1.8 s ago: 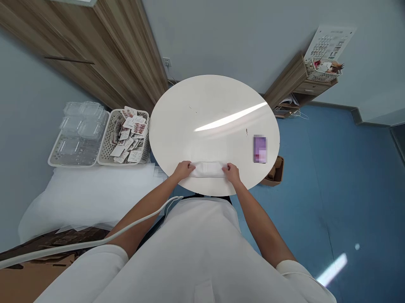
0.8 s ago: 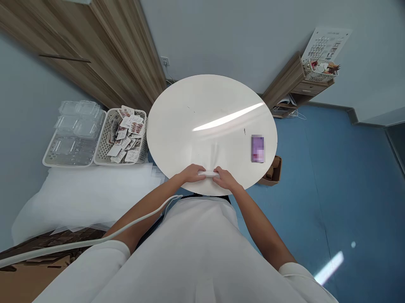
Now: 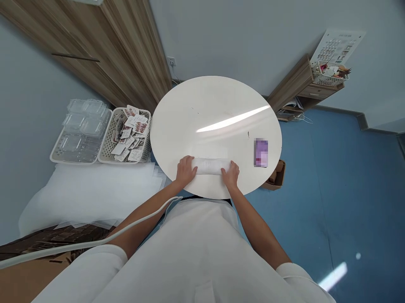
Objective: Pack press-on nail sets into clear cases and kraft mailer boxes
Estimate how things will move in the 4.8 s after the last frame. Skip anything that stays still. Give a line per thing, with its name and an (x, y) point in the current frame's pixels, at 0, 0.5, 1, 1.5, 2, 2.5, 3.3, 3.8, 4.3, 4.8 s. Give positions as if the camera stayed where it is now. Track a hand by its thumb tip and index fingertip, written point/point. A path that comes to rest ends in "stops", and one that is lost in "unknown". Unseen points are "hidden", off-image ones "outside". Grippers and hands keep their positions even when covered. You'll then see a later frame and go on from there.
white foam-wrapped nail case: (209, 166) (210, 166) (210, 168) (209, 168) (204, 169) (209, 165) (210, 163) (210, 164) (209, 183) (211, 173)
left hand: (197, 168)/(196, 160) (208, 184)/(214, 170) (211, 184)/(215, 171) (206, 185)/(210, 172) (197, 169)/(190, 168) (208, 173)/(205, 172) (208, 176)/(212, 169) (209, 175)/(211, 164) (206, 189)/(211, 183) (207, 174)/(206, 171)
right hand: (223, 169)/(229, 162) (220, 169)/(223, 166) (219, 169)/(217, 167) (215, 176)/(216, 162) (212, 177)/(212, 163) (211, 177)/(211, 163) (213, 169)/(213, 164) (212, 178)/(207, 166) (213, 191)/(209, 183) (216, 168)/(213, 166)

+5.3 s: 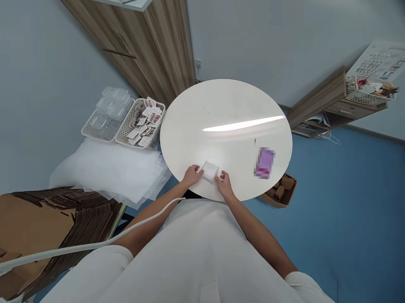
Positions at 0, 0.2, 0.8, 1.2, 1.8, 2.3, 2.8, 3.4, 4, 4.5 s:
white foam-wrapped nail case: (209, 172) (210, 171) (193, 157) (172, 136) (169, 133) stops
left hand: (203, 172)/(200, 169) (203, 172)/(199, 172) (187, 162)/(186, 160) (168, 145)/(165, 138) (165, 145)/(160, 137) (164, 162)/(160, 155) (146, 184)/(149, 179) (59, 238)/(56, 234) (53, 246)/(64, 243) (25, 258)/(45, 250)
right hand: (218, 177)/(222, 171) (213, 180)/(216, 172) (195, 167)/(197, 158) (173, 145)/(177, 137) (167, 147)/(175, 134) (178, 168)/(183, 157) (170, 180)/(170, 176) (66, 217)/(55, 208) (51, 209)/(55, 207) (68, 236)/(70, 233)

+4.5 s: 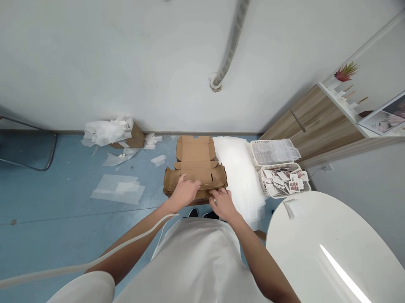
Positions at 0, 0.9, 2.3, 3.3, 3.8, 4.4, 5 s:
kraft mailer box: (196, 167) (199, 172) (326, 296) (314, 289) (313, 284) (320, 288) (312, 286)
left hand: (198, 186)/(199, 190) (180, 181)/(170, 163) (312, 266)/(309, 255) (284, 279)/(294, 282) (292, 279)/(291, 282) (293, 279)/(323, 275) (286, 277)/(314, 277)
right hand: (211, 199)/(209, 195) (228, 182)/(232, 172) outside outside outside outside outside

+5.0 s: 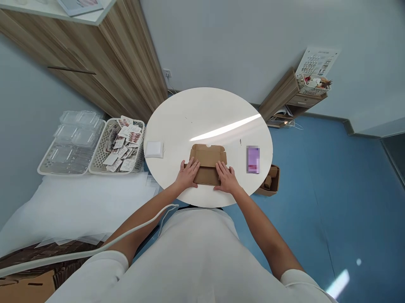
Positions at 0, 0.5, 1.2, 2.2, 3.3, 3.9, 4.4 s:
kraft mailer box: (208, 166) (205, 171) (203, 171) (199, 170) (199, 168) (201, 170) (202, 170)
left hand: (197, 186)/(201, 164) (185, 186)/(172, 168) (179, 181)/(179, 175) (183, 183)/(184, 177) (188, 191)/(187, 165) (193, 194)/(191, 167) (192, 187)/(187, 166)
right hand: (214, 188)/(216, 164) (213, 191)/(214, 169) (210, 191)/(212, 169) (205, 196)/(207, 169) (211, 184)/(222, 167) (213, 181)/(215, 178) (217, 182)/(217, 184)

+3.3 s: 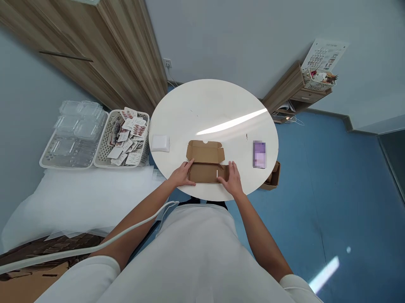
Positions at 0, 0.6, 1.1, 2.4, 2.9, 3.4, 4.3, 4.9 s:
white foam-wrapped nail case: (160, 143) (160, 143) (160, 143) (160, 143) (160, 143) (159, 144) (179, 154) (224, 158)
kraft mailer box: (206, 163) (208, 166) (209, 166) (219, 153) stops
left hand: (195, 186)/(193, 160) (200, 188)/(198, 162) (199, 182)/(194, 162) (208, 169)/(203, 159) (201, 166)/(194, 158) (163, 149)/(152, 142) (176, 161)/(174, 156) (213, 162)/(213, 159)
right hand: (218, 179)/(229, 162) (220, 176)/(221, 173) (223, 177)/(223, 179) (234, 164)/(230, 164) (233, 170)/(236, 163) (171, 150)/(176, 148) (190, 162)/(191, 156) (225, 168)/(222, 163)

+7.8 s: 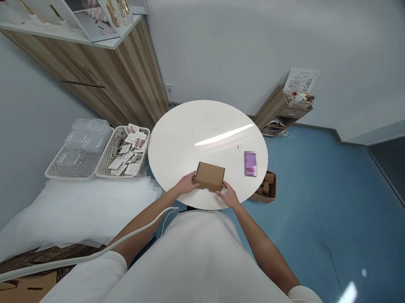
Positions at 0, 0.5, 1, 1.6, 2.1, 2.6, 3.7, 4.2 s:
kraft mailer box: (209, 176) (204, 182) (204, 174) (204, 174) (203, 176) (202, 178) (211, 191) (221, 191)
left hand: (198, 186)/(198, 173) (193, 192)/(193, 177) (194, 172)/(193, 170) (193, 174)/(194, 168) (192, 169)/(194, 171) (190, 178)/(190, 171) (202, 193)/(200, 179) (215, 194)/(212, 180)
right hand: (218, 192)/(223, 180) (215, 192)/(220, 180) (218, 169)/(218, 169) (218, 168)/(217, 176) (217, 169)/(215, 176) (216, 179)/(216, 173) (222, 197)/(229, 191) (232, 196)/(236, 187)

